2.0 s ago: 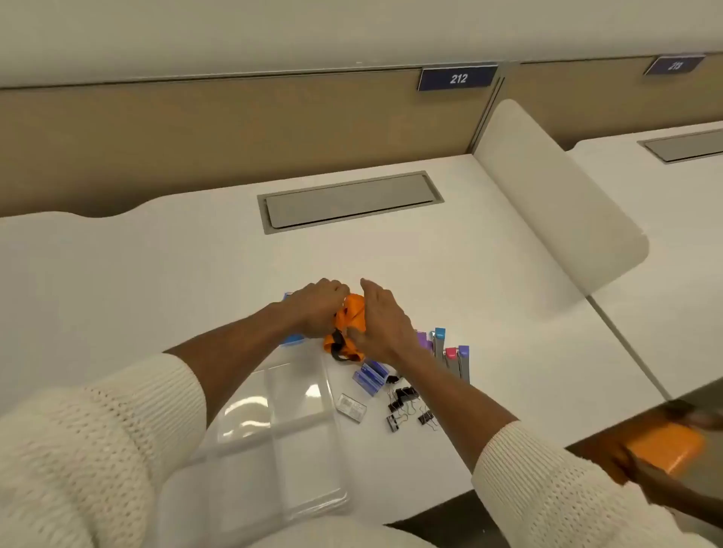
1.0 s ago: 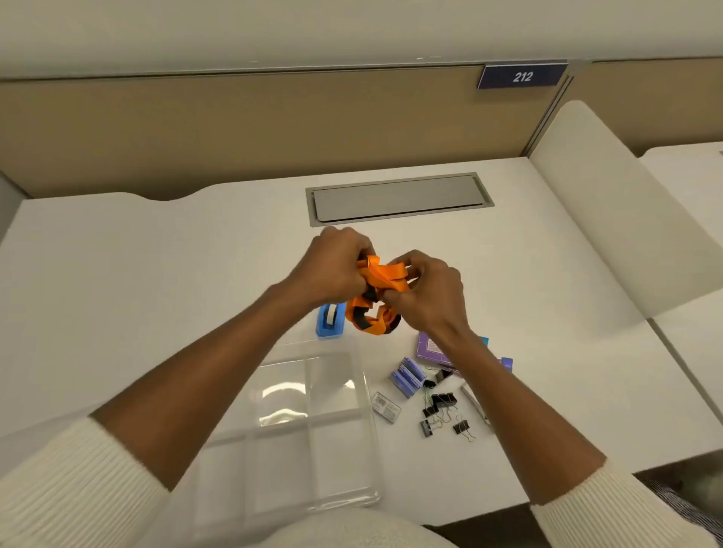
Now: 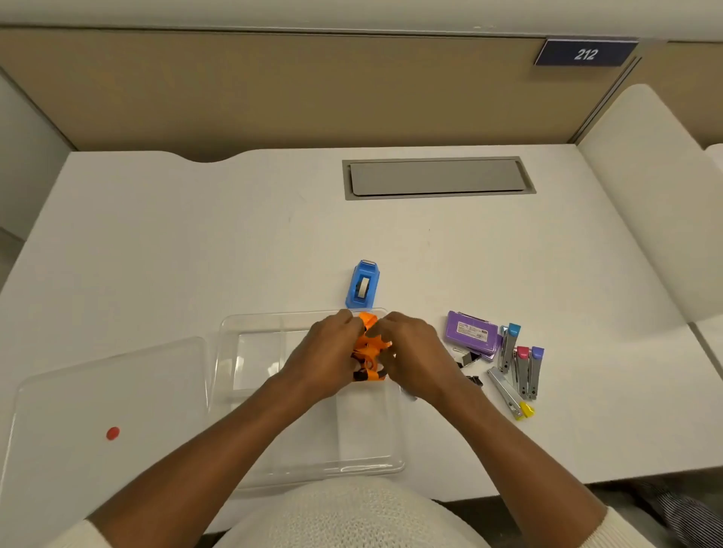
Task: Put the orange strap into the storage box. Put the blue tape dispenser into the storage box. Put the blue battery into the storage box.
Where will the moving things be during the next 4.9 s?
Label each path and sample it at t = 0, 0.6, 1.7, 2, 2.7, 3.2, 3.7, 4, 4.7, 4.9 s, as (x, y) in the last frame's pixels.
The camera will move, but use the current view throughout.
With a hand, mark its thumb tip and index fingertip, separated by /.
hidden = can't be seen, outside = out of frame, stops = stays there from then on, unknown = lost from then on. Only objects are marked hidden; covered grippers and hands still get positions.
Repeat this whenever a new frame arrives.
blue tape dispenser: (363, 285) (363, 285) (359, 260) (320, 273) (305, 337) (321, 349) (306, 353) stops
bunch of blue batteries: (437, 355) (437, 355) (437, 355) (437, 355) (437, 355) (437, 355) (443, 348) (441, 349) (430, 340) (395, 332)
small blue and white battery pack: (410, 384) (410, 384) (410, 384) (410, 384) hidden hidden hidden hidden (366, 340) (281, 332)
left hand: (359, 355)/(363, 327) (358, 347)/(360, 336) (369, 277)/(343, 270) (334, 290)/(304, 291) (311, 362)/(295, 360) (319, 359)/(304, 349) (420, 386)/(419, 363) (418, 377)/(419, 364) (374, 346)/(374, 339) (287, 333)/(284, 326)
right hand: (372, 349)/(367, 332) (374, 347)/(367, 338) (373, 264)/(368, 243) (336, 274)/(329, 243) (320, 340)/(313, 336) (349, 320)/(336, 314) (426, 356)/(436, 325) (428, 355)/(431, 327) (421, 342)/(429, 317) (389, 335)/(396, 309)

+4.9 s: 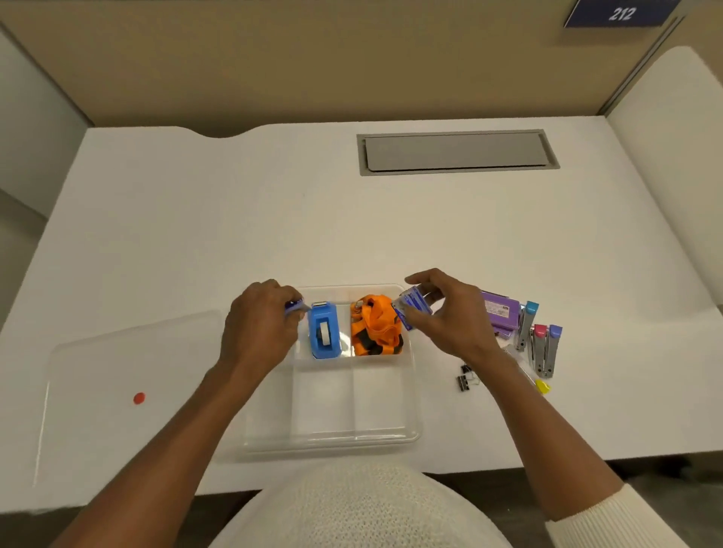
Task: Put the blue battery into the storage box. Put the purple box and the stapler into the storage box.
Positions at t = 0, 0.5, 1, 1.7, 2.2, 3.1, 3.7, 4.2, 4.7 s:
bunch of blue batteries: (411, 306) (336, 326) (323, 322) (259, 330) (266, 349) (278, 344) stops
small blue and white battery pack: (297, 306) (283, 342) (289, 352) (276, 355) stops
bunch of staplers with blue and pink tips: (540, 341) (540, 341) (540, 341) (540, 341) (540, 341) (540, 341) (540, 341) (534, 319) (533, 318)
left hand: (304, 307)/(301, 300) (269, 345)/(268, 344) (280, 343)/(282, 349) (236, 357)/(223, 358) (234, 361)/(227, 367) (406, 324)/(391, 320) (478, 319)/(501, 289) (484, 316)/(502, 289) (481, 315)/(485, 286)
right hand: (405, 310)/(412, 284) (326, 335)/(331, 306) (312, 333)/(320, 303) (258, 338)/(249, 312) (273, 344)/(253, 332) (471, 311)/(474, 299) (524, 331)/(568, 319) (524, 332)/(546, 310) (533, 332)/(543, 323)

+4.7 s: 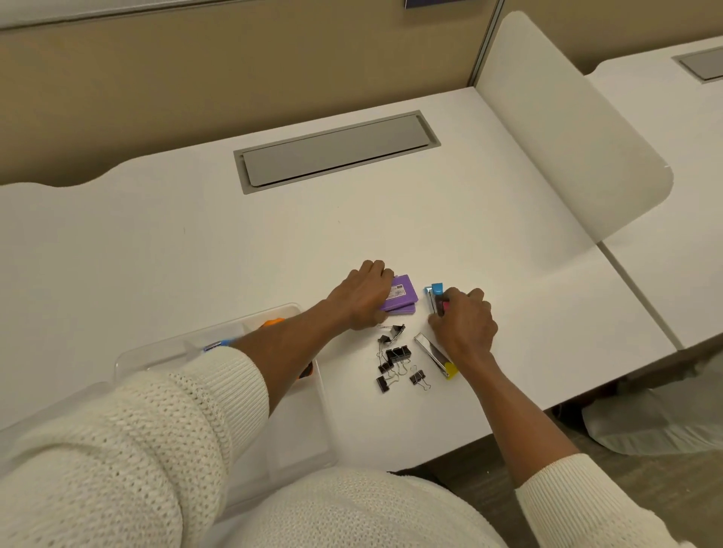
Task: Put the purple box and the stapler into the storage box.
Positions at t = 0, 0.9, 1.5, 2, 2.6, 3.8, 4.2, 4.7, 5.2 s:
purple box: (398, 294) (235, 373) (220, 445) (228, 428) (238, 445) (234, 475) (229, 477) (228, 465) (233, 464)
bunch of staplers with blue and pink tips: (437, 299) (409, 305) (294, 417) (292, 423) (280, 401) (278, 412) (273, 415) (283, 433) (286, 438)
left hand: (386, 311)/(385, 280) (269, 394)/(231, 352) (250, 458)/(214, 419) (255, 460)/(233, 427) (252, 464)/(238, 430) (252, 459)/(242, 414) (246, 464)/(244, 411) (244, 472)/(246, 413) (248, 470)/(242, 415)
right hand: (439, 314)/(447, 302) (394, 306)/(406, 298) (269, 421)/(289, 400) (267, 427)/(286, 397) (268, 420)/(286, 389) (284, 441)/(287, 391) (270, 435)/(269, 393) (289, 437)/(277, 393) (300, 425)/(286, 389)

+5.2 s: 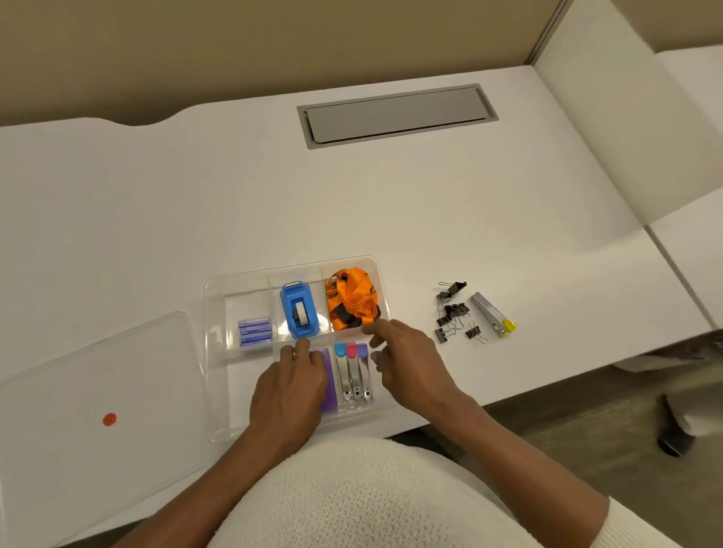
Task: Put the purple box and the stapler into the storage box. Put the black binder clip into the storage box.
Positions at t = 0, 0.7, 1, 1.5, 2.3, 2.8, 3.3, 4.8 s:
yellow-tipped stapler: (493, 315) (488, 305) (489, 287) (376, 382) (381, 366) stops
large bunch of black binder clips: (455, 320) (455, 320) (455, 320) (455, 320) (455, 320) (455, 320) (457, 316) (456, 296)
small bunch of black binder clips: (452, 290) (452, 290) (452, 290) (452, 290) (452, 290) (452, 290) hidden (315, 314)
left hand: (325, 397)/(318, 349) (347, 359)/(333, 356) (339, 355)/(335, 356) (341, 352)/(331, 359) (339, 355)/(319, 351) (435, 307)/(429, 293) (429, 305)/(470, 285) (330, 320)/(326, 308)
right hand: (376, 359)/(365, 327) (491, 315)/(493, 307) (478, 294)/(477, 283) (382, 367)/(377, 366) (415, 344)/(396, 341) (439, 335)/(481, 302) (444, 325)/(461, 309) (448, 308)/(443, 294)

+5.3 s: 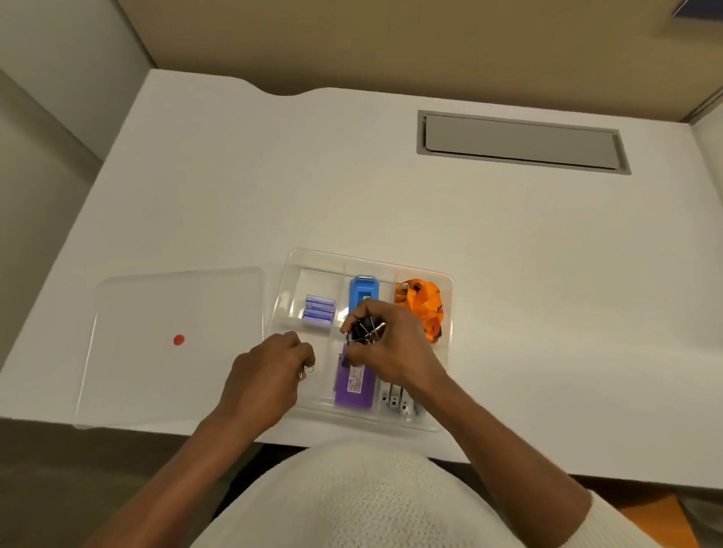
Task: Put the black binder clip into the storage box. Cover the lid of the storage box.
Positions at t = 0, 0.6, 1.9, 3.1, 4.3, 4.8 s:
large bunch of black binder clips: (365, 331) (309, 351) (309, 363) stops
clear lid with red dot: (179, 339) (179, 339) (175, 341) (264, 308) (358, 332) (359, 333)
left hand: (299, 376)/(312, 361) (266, 366)/(260, 354) (139, 344)/(84, 343) (211, 290)/(173, 283) (313, 345)/(269, 299) (319, 341)/(290, 286)
right hand: (343, 350)/(345, 328) (294, 362)/(288, 341) (192, 359)/(229, 303) (292, 304)/(337, 271) (380, 346)/(425, 306) (378, 350)/(424, 309)

